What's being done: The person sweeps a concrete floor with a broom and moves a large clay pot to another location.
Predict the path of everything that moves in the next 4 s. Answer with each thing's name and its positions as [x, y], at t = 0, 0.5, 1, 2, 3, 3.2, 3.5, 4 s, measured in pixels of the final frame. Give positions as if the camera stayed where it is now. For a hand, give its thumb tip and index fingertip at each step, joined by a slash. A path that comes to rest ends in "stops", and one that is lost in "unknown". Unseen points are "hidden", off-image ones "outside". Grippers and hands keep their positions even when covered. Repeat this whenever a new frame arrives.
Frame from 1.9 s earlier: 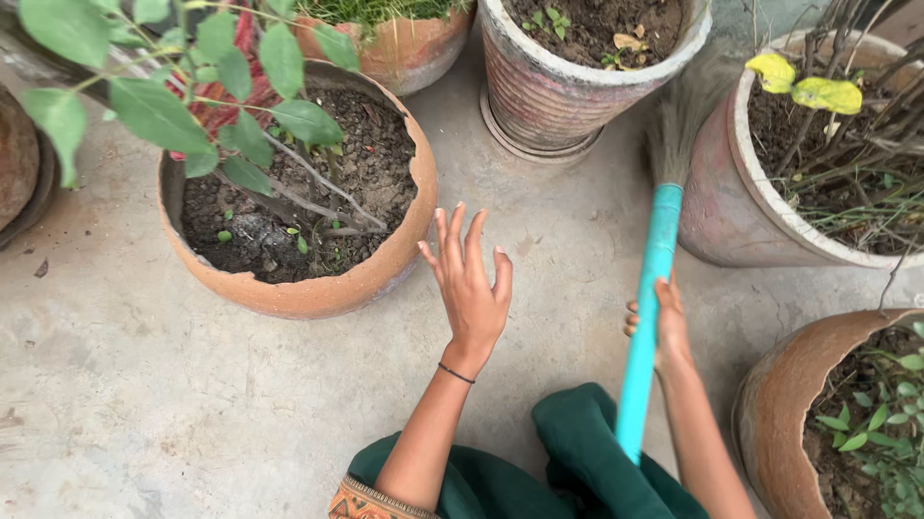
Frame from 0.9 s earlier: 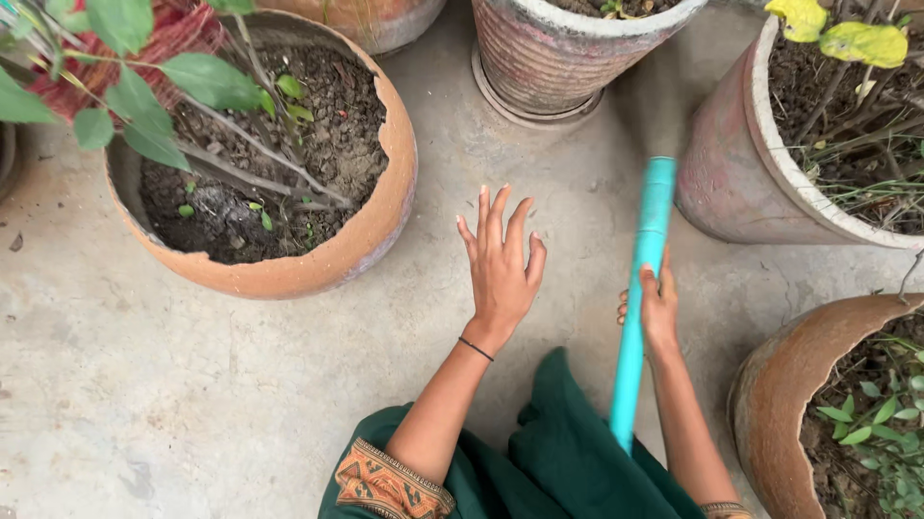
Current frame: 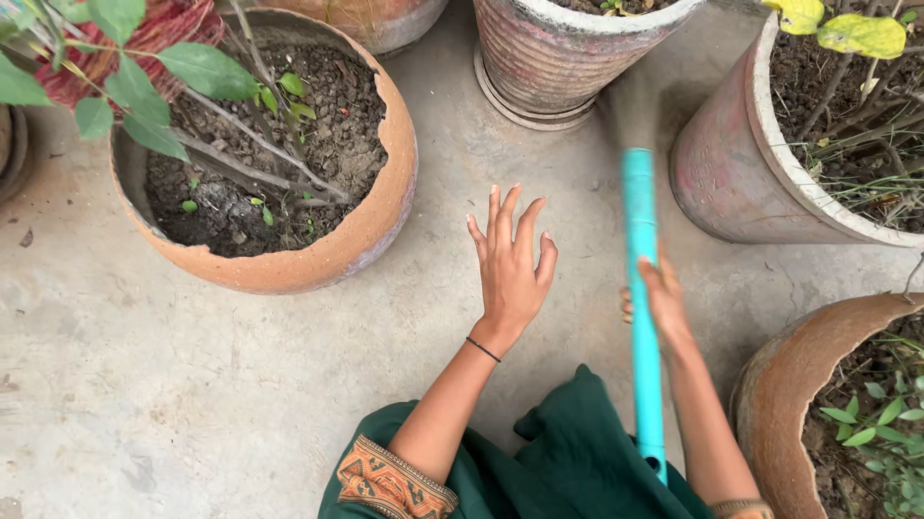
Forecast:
grass broom with turquoise handle: [638, 170] [579, 333] [568, 353] [546, 432] [540, 426] [551, 388] [583, 318] [522, 338]
left hand: [544, 235]/[540, 199] [540, 229]/[534, 194] [570, 219]/[563, 180] [387, 344]/[373, 316] [383, 351]/[367, 322] [472, 333]/[461, 299] [505, 311]/[510, 276] [485, 264]/[468, 214]
right hand: [636, 261]/[650, 247] [618, 448]/[635, 410] [622, 458]/[636, 414] [613, 472]/[622, 424] [613, 482]/[619, 431] [607, 442]/[626, 408] [621, 375]/[645, 351] [553, 245]/[587, 207]

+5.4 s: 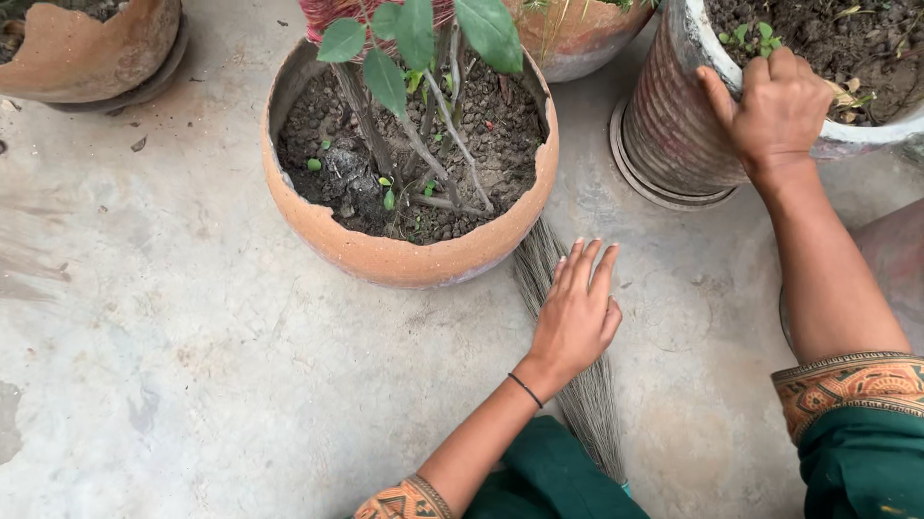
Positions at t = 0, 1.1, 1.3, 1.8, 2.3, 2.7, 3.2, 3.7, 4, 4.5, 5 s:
grass broom with turquoise handle: [603, 440] [603, 440] [603, 440] [603, 440] [603, 440] [604, 445] [651, 397] [591, 378] [587, 340] [581, 312] [642, 270]
ribbed clay pot with white rim: [758, 89] [823, 59] [824, 52] [776, 102] [797, 121] stops
left hand: [608, 301]/[608, 244] [644, 242]/[641, 182] [690, 208]/[676, 148] [689, 272]/[645, 209] [656, 323]/[664, 257] [602, 303]/[620, 253] [617, 265]/[609, 199] [633, 236]/[585, 169] [619, 180]/[603, 172] [707, 294]/[624, 271] [700, 243]/[668, 235]
right hand: [720, 88]/[759, 93] [693, 46]/[729, 75] [699, 47]/[731, 76] [789, 174]/[838, 202] [775, 321]/[810, 317] [634, 492]/[654, 479] [689, 403]/[701, 327] [686, 495]/[700, 437] outside/[810, 448] outside/[795, 423] outside

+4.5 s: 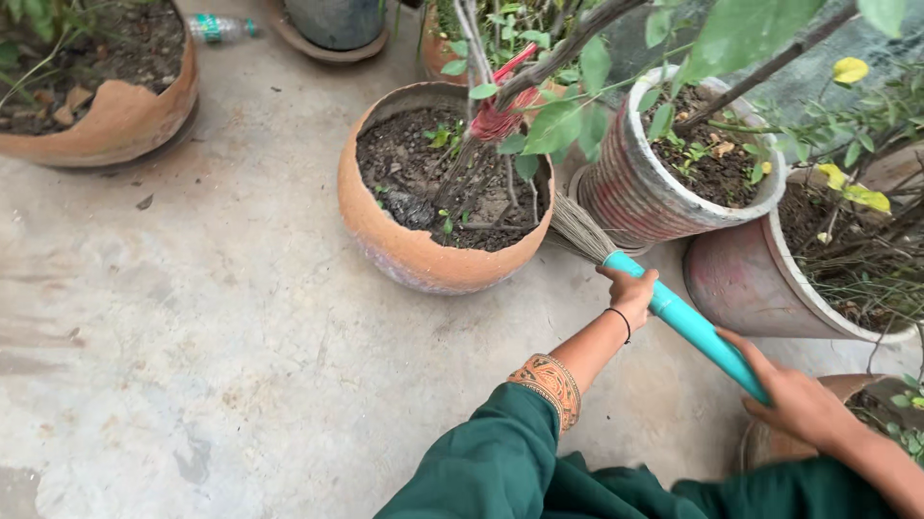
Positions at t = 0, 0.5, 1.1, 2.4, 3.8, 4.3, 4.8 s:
grass broom with turquoise handle: [628, 271] [634, 248] [642, 256] [608, 145] [570, 435] [596, 443] [594, 478]
left hand: [654, 275]/[591, 271] [640, 243]/[613, 242] [622, 264]/[594, 248] [457, 324]/[469, 317] [446, 376]/[446, 365] [482, 372]/[477, 363] [491, 371]/[489, 363]
right hand: [743, 406]/[730, 334] [724, 508]/[725, 459] [746, 321]/[716, 277] [634, 194]/[624, 161] outside/[664, 504] outside outside

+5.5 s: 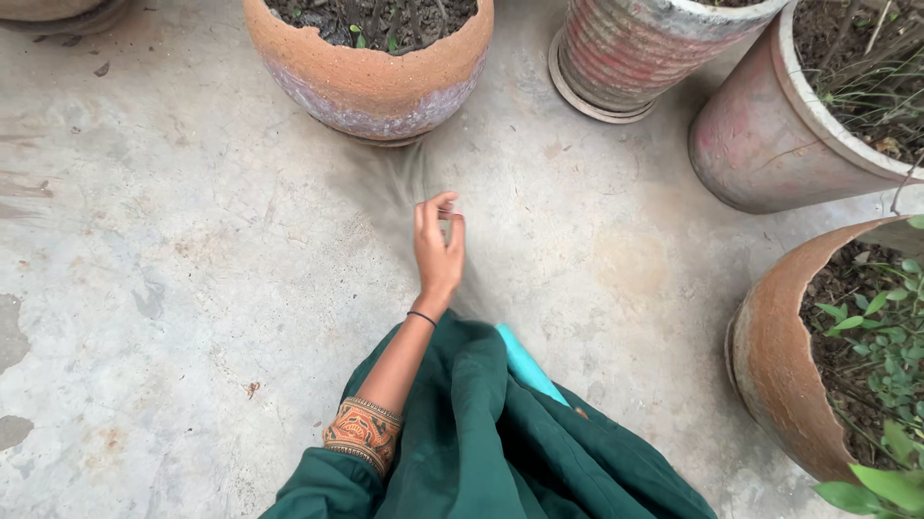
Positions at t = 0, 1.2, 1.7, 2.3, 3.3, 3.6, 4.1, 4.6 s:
grass broom with turquoise handle: [508, 343] [416, 173] stops
ribbed clay pot with white rim: [650, 43] outside outside outside outside outside outside outside
left hand: [454, 212]/[453, 195] outside/[599, 45] outside/[609, 25] outside/[592, 23] outside/[594, 6] outside outside outside
right hand: [582, 419]/[602, 406] [640, 63]/[707, 1] [634, 56]/[690, 15] [604, 25]/outside [622, 27]/outside [641, 25]/outside [625, 11]/outside [623, 3]/outside

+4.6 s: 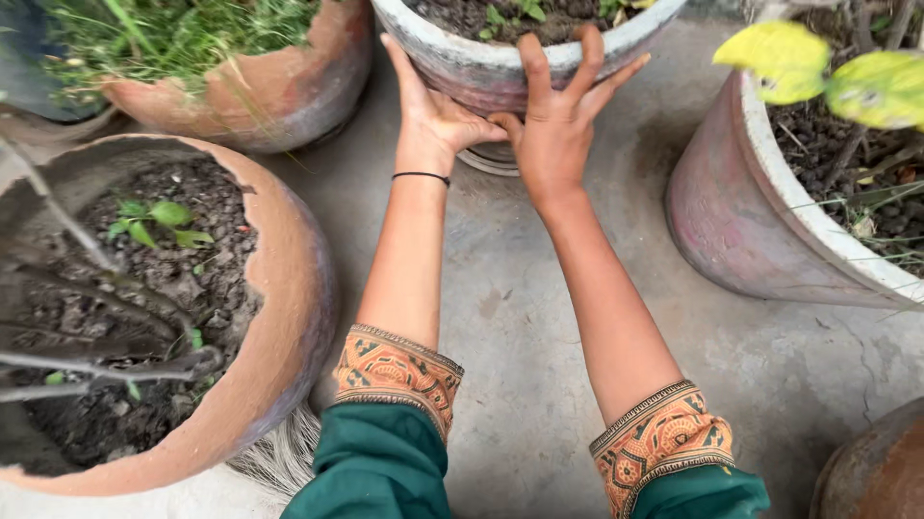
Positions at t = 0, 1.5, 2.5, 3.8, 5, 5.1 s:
grass broom with turquoise handle: [286, 458] [286, 458] outside [581, 468] [557, 350] [536, 353]
ribbed clay pot with white rim: [517, 55] [455, 230] stops
left hand: [379, 38]/[480, 36] [527, 296]/[484, 241] [396, 482]/[381, 451] [358, 459]/[341, 435] [347, 456]/[337, 432] [345, 456]/[335, 431]
right hand: [501, 114]/[524, 43] [538, 313]/[546, 311] [676, 501]/[727, 462] [584, 412]/[612, 380] [541, 326]/[574, 296] [521, 332]/[552, 298]

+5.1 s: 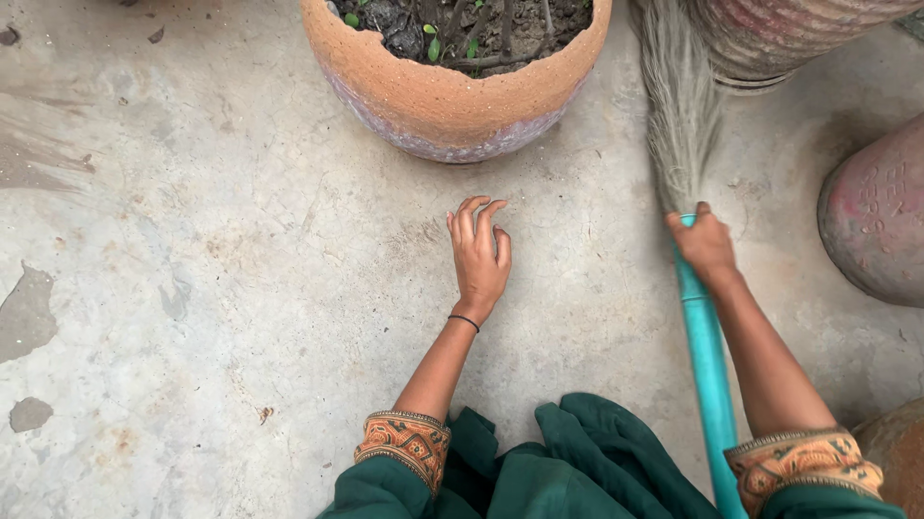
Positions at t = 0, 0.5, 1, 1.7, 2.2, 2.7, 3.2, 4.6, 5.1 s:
grass broom with turquoise handle: [689, 231] [703, 326] [723, 358] [651, 400] [677, 363] [689, 400] [518, 400] [478, 361] [420, 289]
left hand: [496, 230]/[501, 205] [479, 248]/[477, 221] [496, 260]/[476, 212] [589, 285]/[575, 237] [545, 279]/[529, 236] [392, 281]/[356, 253] [339, 291]/[295, 267] [318, 298]/[269, 275] [273, 324]/[218, 306]
right hand: [669, 217]/[701, 208] [690, 304]/[722, 298] [708, 335]/[738, 330] [637, 385]/[670, 367] [656, 349]/[698, 335] [658, 386]/[701, 353] [503, 400]/[533, 355] [457, 358]/[483, 314] [391, 294]/[415, 257]

